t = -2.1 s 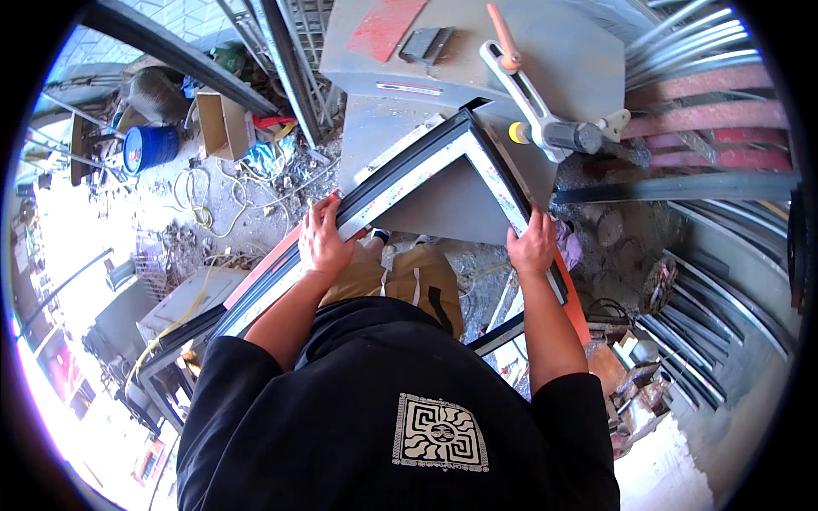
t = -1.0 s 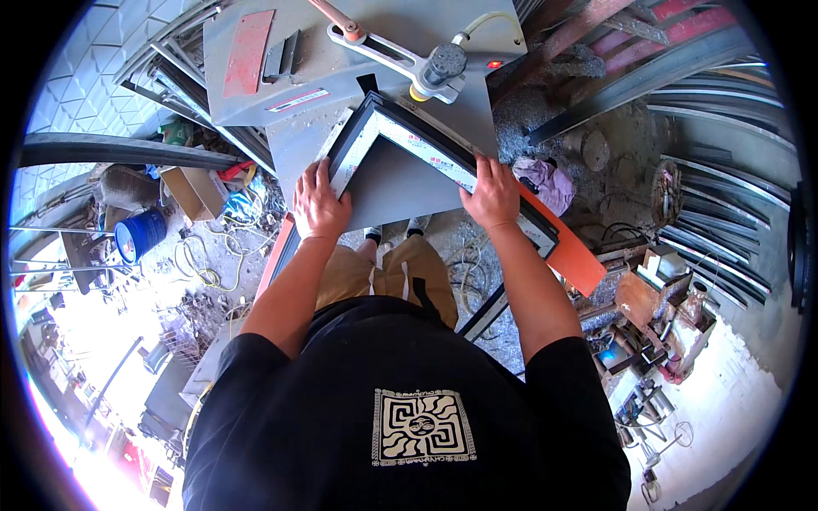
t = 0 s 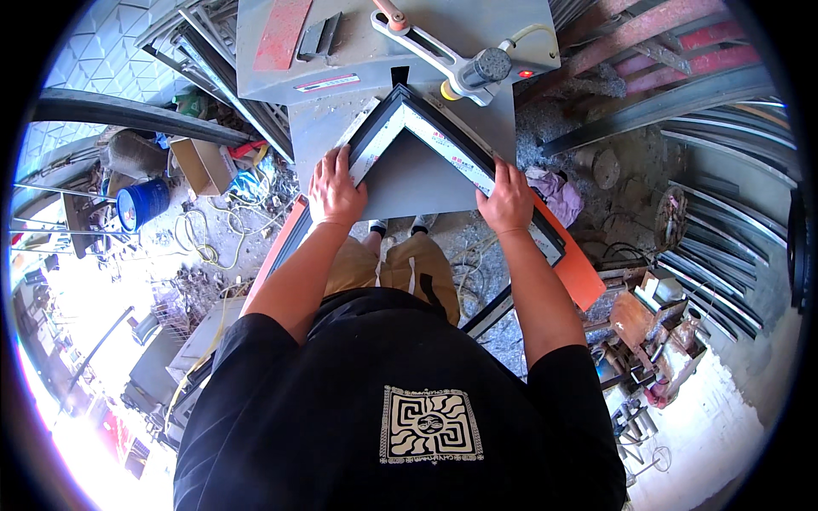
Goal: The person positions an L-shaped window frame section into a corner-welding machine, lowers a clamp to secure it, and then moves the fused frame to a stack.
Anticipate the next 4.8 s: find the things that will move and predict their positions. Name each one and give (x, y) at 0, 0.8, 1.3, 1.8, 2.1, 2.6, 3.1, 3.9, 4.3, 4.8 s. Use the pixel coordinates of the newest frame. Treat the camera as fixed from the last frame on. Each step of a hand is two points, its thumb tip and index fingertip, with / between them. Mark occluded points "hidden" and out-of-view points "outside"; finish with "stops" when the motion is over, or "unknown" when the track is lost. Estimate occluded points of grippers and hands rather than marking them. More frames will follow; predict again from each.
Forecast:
left hand: (358, 179)/(346, 142) (352, 176)/(344, 144) (360, 175)/(343, 144) (347, 179)/(310, 159) (341, 184)/(305, 171) (345, 182)/(324, 154) (346, 182)/(341, 151) (354, 186)/(335, 160) (364, 176)/(341, 149) (372, 172)/(347, 149)
right hand: (481, 185)/(498, 154) (531, 270)/(566, 267) (524, 284)/(512, 279) (538, 271)/(525, 264) (538, 269)/(520, 264) (540, 265)/(523, 261) (501, 210)/(539, 189) (473, 176)/(488, 144) stops

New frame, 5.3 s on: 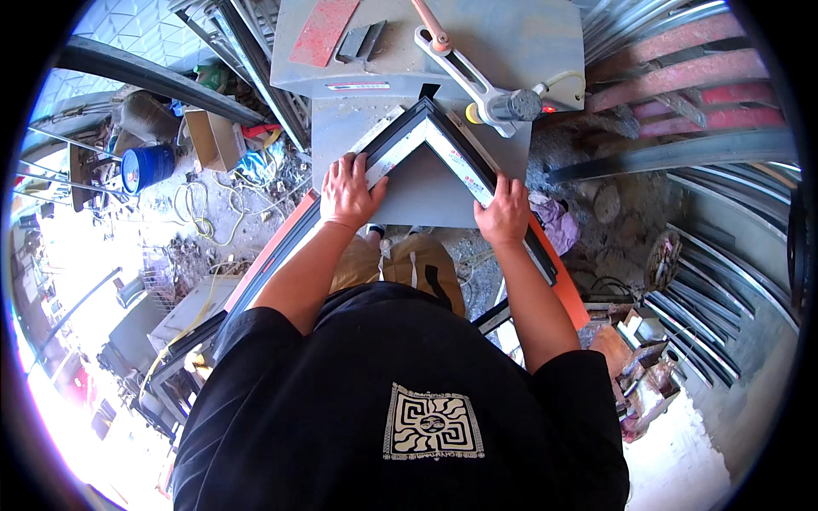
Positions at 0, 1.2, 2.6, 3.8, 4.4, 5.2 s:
swing clamp arm with cylinder and yellow pad: (482, 91) (482, 91) (449, 99) (441, 108) stops
right hand: (479, 197)/(500, 169) (477, 194)/(501, 170) (431, 132)/(456, 123) (478, 186)/(501, 165) stops

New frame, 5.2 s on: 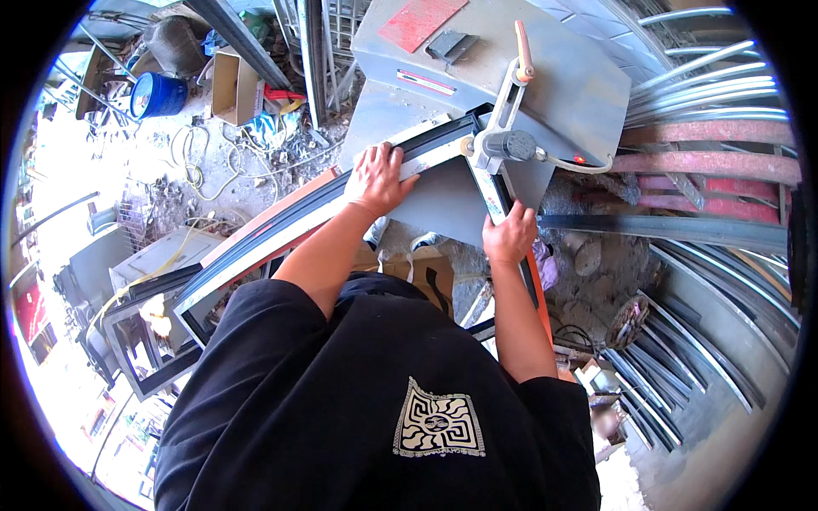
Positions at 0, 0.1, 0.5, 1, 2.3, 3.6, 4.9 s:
right hand: (490, 214)/(515, 200) (490, 214)/(516, 200) (491, 211)/(517, 198) (492, 212)/(518, 199) (492, 212)/(518, 199) (488, 211)/(515, 200) (550, 201)/(562, 201)

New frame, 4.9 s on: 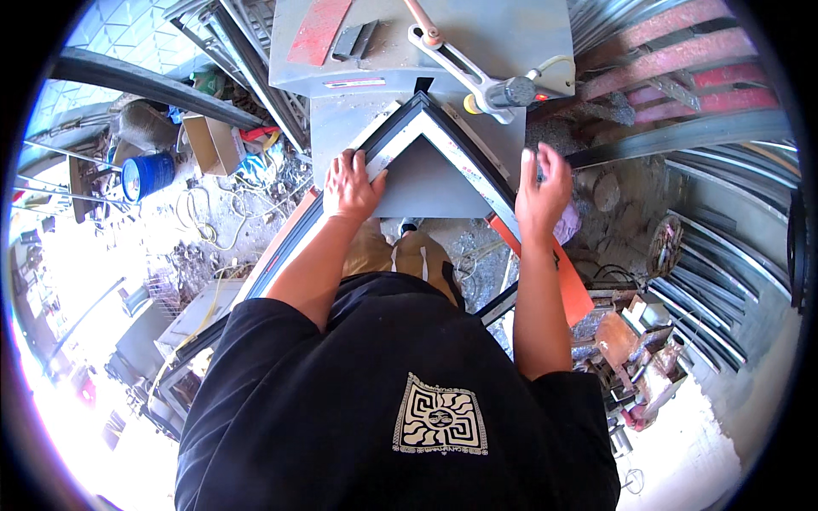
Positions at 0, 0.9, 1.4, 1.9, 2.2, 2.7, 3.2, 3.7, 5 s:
black window frame with white protective film: (422, 116) (424, 131) (430, 168) (429, 227) (436, 251) (439, 270) (415, 279) (391, 299) (380, 279)
left hand: (382, 172)/(361, 149) (374, 184)/(346, 148) (376, 234)/(336, 184) (376, 299)/(331, 235) (384, 325)/(332, 253) (387, 344)/(337, 276) (374, 354)/(328, 288) (348, 365)/(314, 309) (369, 341)/(329, 296)
right hand: (526, 150)/(541, 145) (538, 281)/(530, 268) (535, 291)/(527, 279) (543, 288)/(534, 275) (550, 287)/(540, 271) (559, 289)/(547, 272) (564, 295)/(554, 278) (569, 304)/(560, 284) (578, 284)/(563, 269)

